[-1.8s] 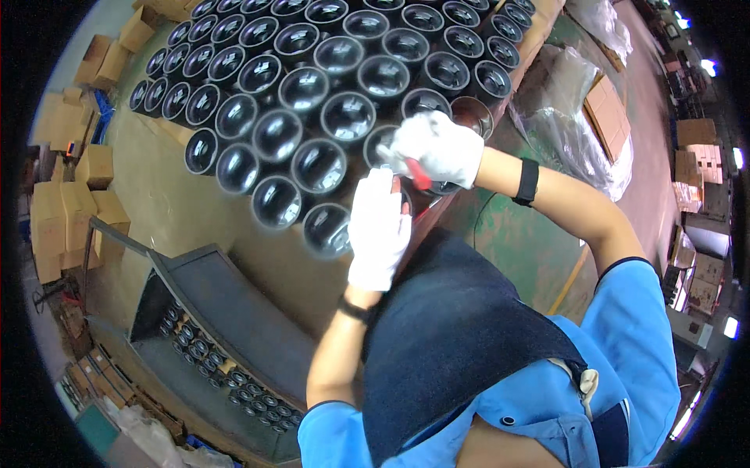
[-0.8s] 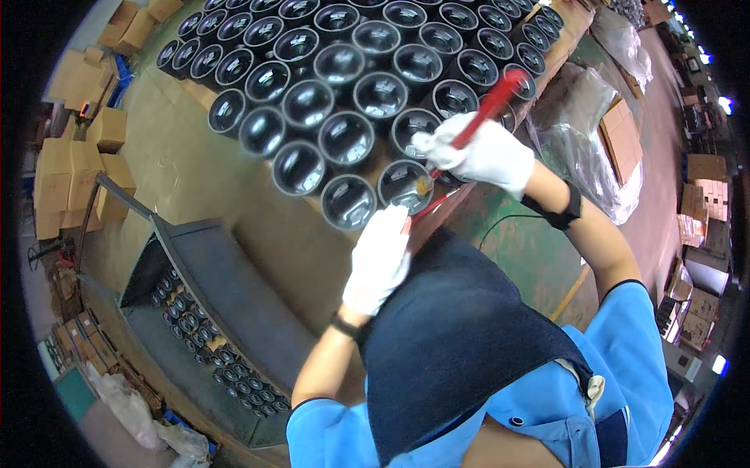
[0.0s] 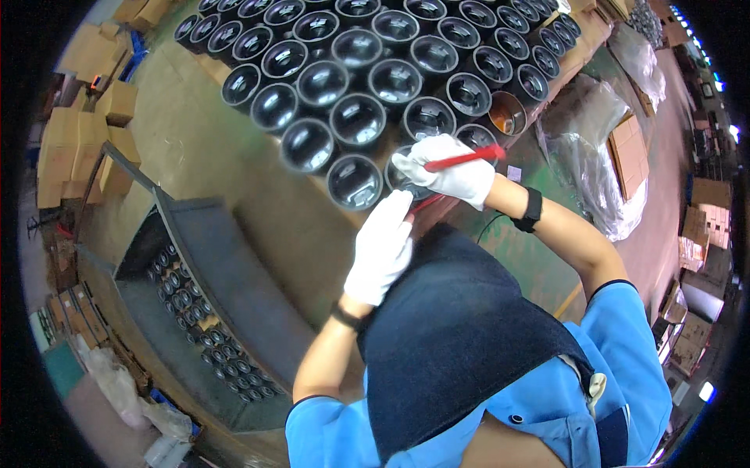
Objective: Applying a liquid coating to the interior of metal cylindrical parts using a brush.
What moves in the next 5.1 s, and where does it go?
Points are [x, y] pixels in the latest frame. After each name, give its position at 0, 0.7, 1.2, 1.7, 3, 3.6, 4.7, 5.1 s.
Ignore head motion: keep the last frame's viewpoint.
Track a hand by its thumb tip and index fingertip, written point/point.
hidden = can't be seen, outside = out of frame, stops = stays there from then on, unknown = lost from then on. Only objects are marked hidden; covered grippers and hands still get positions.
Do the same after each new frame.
red-handled paintbrush: [451, 161] [338, 145] [389, 128] [386, 140] [320, 119] [308, 35] [296, 96] [241, 35]
left hand: [402, 227]/[409, 214] [365, 234]/[369, 208] [369, 236]/[372, 217] [355, 229]/[356, 209] [317, 202]/[309, 167] [284, 173]/[281, 139] [277, 168]/[278, 131] [252, 139]/[242, 103]
right hand: [401, 174]/[408, 169] [335, 171]/[355, 167] [343, 160]/[365, 170] [339, 169]/[357, 174] [280, 147]/[305, 148] [263, 80]/[291, 84] [255, 110]/[269, 108] [225, 63]/[247, 64]

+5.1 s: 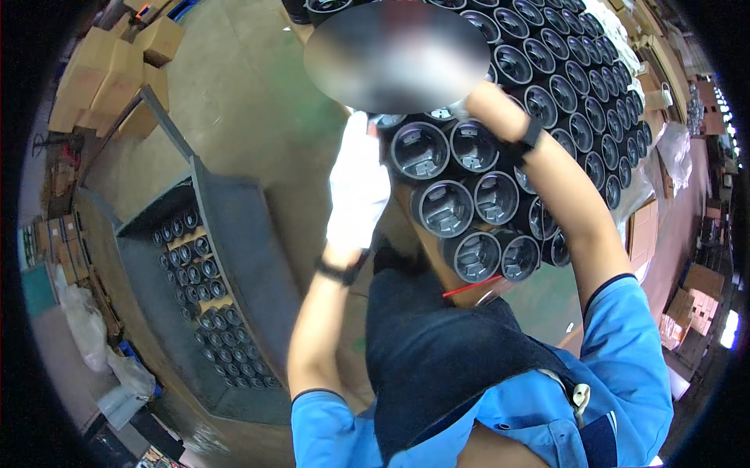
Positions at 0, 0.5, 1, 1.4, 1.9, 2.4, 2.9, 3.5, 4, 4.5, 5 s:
red-handled paintbrush: [401, 41] [399, 53] [398, 61] [451, 47] [458, 52] [485, 59] [511, 150] [519, 144] [547, 153] [512, 190] [554, 177]
left hand: [369, 165]/[377, 123] [363, 165]/[372, 122] [358, 167]/[371, 124] [429, 151]/[438, 123] [428, 152]/[438, 125] [429, 161]/[439, 133] [458, 188]/[464, 167] [453, 191]/[467, 171] [471, 243]/[489, 225] [469, 234]/[484, 218] [463, 242]/[482, 227]
right hand: [374, 66]/[392, 77] [361, 54]/[374, 72] [361, 83]/[378, 93] [422, 70]/[445, 88] [424, 62]/[432, 79] [447, 63]/[452, 77] [477, 141]/[486, 134] [466, 131]/[466, 132] [514, 155]/[522, 186] [496, 198]/[491, 184] [508, 170]/[506, 190]

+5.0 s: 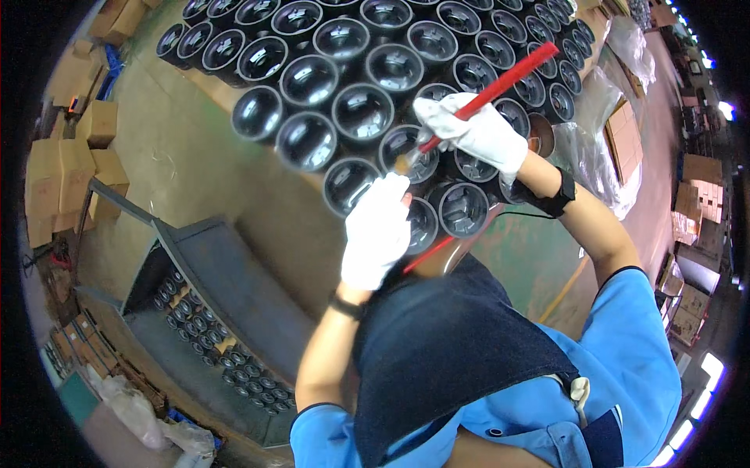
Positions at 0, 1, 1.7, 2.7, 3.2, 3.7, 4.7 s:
red-handled paintbrush: [471, 108] [565, 115] [493, 75] [586, 147] [592, 142] [514, 92] [573, 83]
left hand: [398, 213]/[410, 191] [442, 191]/[453, 167] [435, 175]/[446, 139] [427, 177]/[445, 140] [423, 175]/[444, 145] [491, 171]/[509, 148] [465, 137]/[477, 99]
right hand: [409, 121]/[422, 142] [521, 92]/[519, 119] [451, 64]/[448, 96] [565, 132]/[565, 143] [569, 126]/[564, 131] [508, 103]/[515, 115] [534, 62]/[526, 86]

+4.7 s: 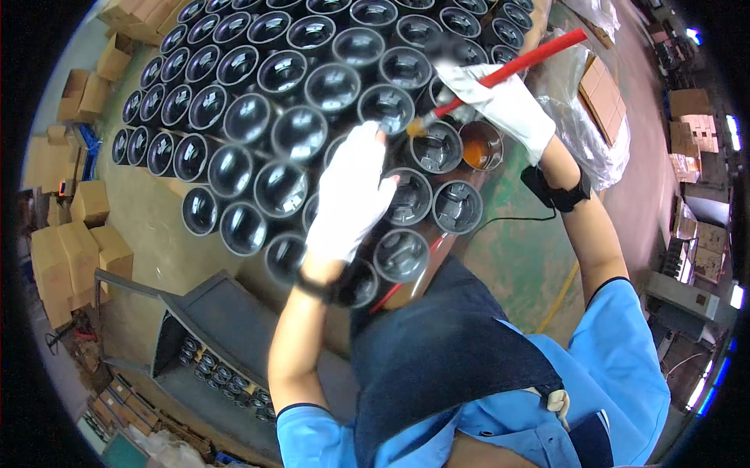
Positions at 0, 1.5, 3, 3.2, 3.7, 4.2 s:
red-handled paintbrush: [492, 80] [312, 81] [264, 89] [255, 71] [248, 63] [160, 132]
left hand: [388, 178]/[386, 137] [320, 191]/[307, 153] [282, 183]/[264, 154] [286, 183]/[268, 153] [272, 188]/[253, 157] [240, 183]/[213, 162]
right hand: [434, 75]/[440, 101] [286, 103]/[310, 111] [227, 105]/[258, 95] [225, 96]/[247, 106] [209, 97]/[234, 100] [176, 148]/[186, 137]

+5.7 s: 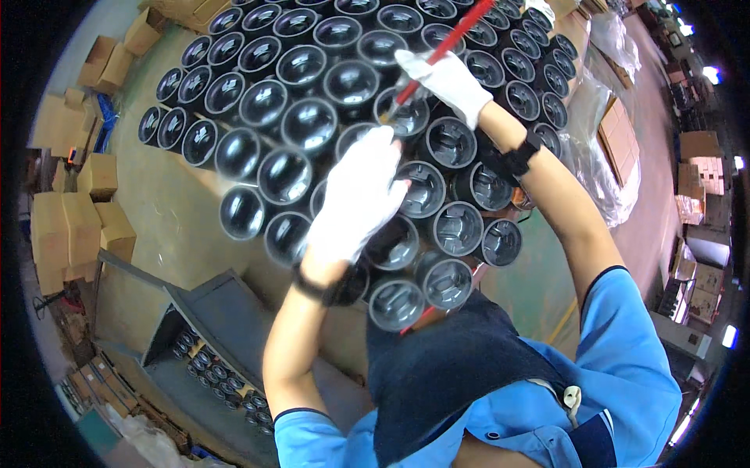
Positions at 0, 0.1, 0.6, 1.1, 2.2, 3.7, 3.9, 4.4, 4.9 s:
red-handled paintbrush: [436, 56] [417, 64] [423, 119] [397, 72] [352, 51] [575, 175] [590, 154] [517, 110] [543, 111]
left hand: [397, 184]/[395, 147] [399, 183]/[397, 142] [399, 188]/[398, 143] [393, 192]/[396, 148] [363, 158]/[352, 118] [480, 265]/[484, 243] [506, 249]/[511, 228] [497, 189]/[503, 160] [498, 192]/[502, 159]
right hand: [397, 60]/[401, 77] [379, 78]/[393, 92] [379, 109]/[391, 110] [384, 91]/[406, 96] [322, 69]/[329, 70] [557, 166]/[550, 177] [577, 144]/[565, 150] [504, 112]/[511, 131] [521, 98]/[514, 122]

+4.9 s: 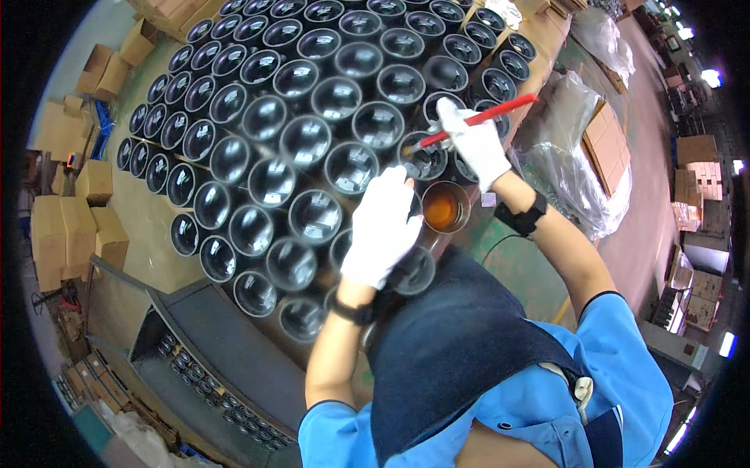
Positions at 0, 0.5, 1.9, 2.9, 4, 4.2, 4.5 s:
red-handled paintbrush: [466, 123] [456, 134] [404, 42] [360, 96] [301, 36] [302, 62] [366, 11]
left hand: [413, 215]/[413, 180] [392, 211]/[383, 177] [361, 174]/[352, 141] [362, 166]/[347, 134] [361, 172]/[346, 133] stops
right hand: [436, 112]/[435, 138] [418, 128]/[425, 142] [360, 57]/[377, 75] [329, 97]/[324, 91] [269, 56]/[285, 65] [269, 75]/[282, 75] [334, 19]/[330, 25]

